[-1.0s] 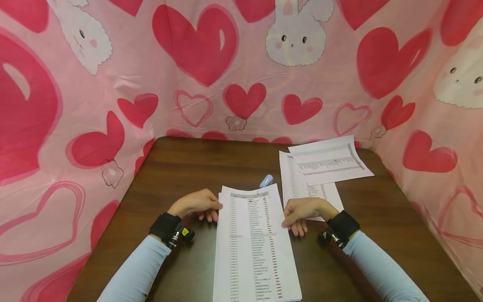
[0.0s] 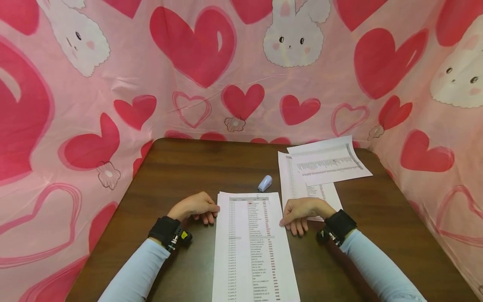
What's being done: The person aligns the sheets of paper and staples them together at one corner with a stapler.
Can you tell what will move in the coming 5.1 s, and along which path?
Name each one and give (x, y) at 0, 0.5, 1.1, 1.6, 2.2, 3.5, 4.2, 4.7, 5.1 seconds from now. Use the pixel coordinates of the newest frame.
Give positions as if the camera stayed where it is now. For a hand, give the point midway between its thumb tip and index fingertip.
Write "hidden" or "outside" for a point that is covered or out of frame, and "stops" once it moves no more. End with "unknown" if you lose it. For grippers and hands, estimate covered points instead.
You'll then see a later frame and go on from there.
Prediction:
left hand: (213, 216) (213, 209) (218, 195) (228, 186) (244, 184) (272, 184) (276, 185) (281, 188) (282, 188)
right hand: (284, 230) (284, 224) (289, 204) (296, 193) (302, 191) (313, 188) (326, 187) (335, 190) (340, 193)

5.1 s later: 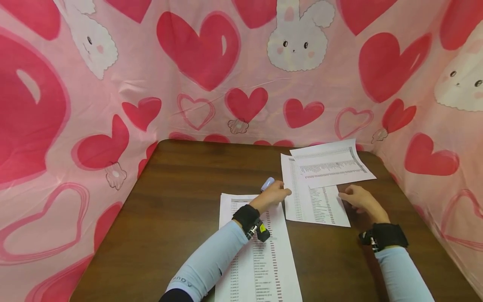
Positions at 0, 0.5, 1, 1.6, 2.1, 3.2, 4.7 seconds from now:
printed paper sheet: (311, 190) (312, 189) (312, 190) (311, 191) (309, 194) (312, 193) (301, 193)
left hand: (285, 190) (286, 191) (292, 200) (291, 206) (287, 207) (284, 205) (278, 191)
right hand: (343, 196) (340, 198) (340, 200) (339, 201) (337, 202) (337, 201) (323, 195)

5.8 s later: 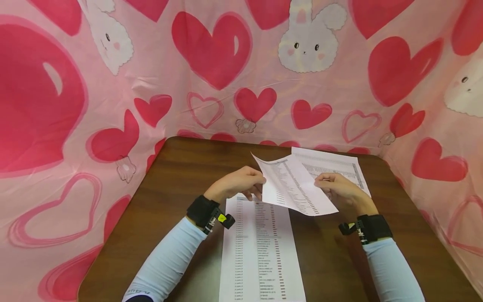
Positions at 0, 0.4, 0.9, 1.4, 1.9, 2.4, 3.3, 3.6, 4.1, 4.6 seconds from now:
printed paper sheet: (291, 183) (285, 179) (281, 162) (278, 162) (278, 166) (275, 176) (269, 187) (268, 193) (264, 200) (262, 213)
left hand: (262, 186) (254, 184) (246, 183) (245, 184) (244, 180) (241, 182) (233, 196) (230, 202) (226, 212) (223, 225)
right hand: (314, 186) (309, 183) (310, 172) (309, 172) (309, 175) (306, 182) (302, 201) (301, 208) (299, 216) (298, 227)

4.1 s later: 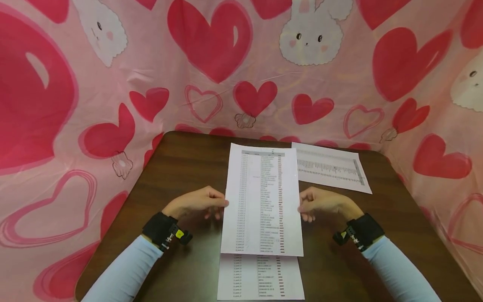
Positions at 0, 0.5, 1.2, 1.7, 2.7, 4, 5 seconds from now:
printed paper sheet: (263, 198) (261, 211) (259, 224) (259, 231) (259, 242) stops
left hand: (224, 210) (222, 224) (216, 238) (216, 245) (219, 251) (220, 219) (246, 176)
right hand: (299, 214) (298, 225) (296, 239) (296, 245) (296, 251) (289, 219) (289, 198)

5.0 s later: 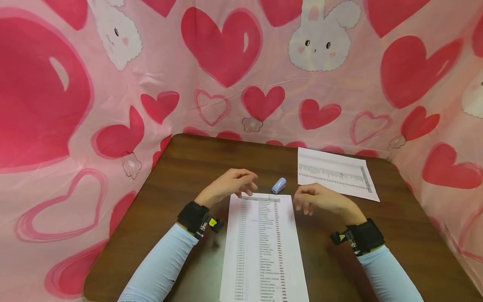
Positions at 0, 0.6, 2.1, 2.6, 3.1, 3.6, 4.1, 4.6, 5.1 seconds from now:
left hand: (253, 180) (268, 178) (291, 167) (296, 166) (300, 169) (299, 171) stops
right hand: (295, 202) (295, 194) (323, 176) (332, 178) (341, 183) (348, 186) (354, 189) (358, 188) (362, 188)

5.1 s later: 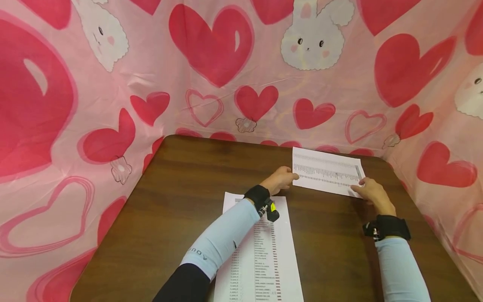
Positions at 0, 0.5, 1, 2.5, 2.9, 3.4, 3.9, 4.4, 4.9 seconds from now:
right hand: (357, 188) (365, 192) (366, 197) (364, 186) (368, 184) (370, 182) (365, 181) (361, 177) (354, 178)

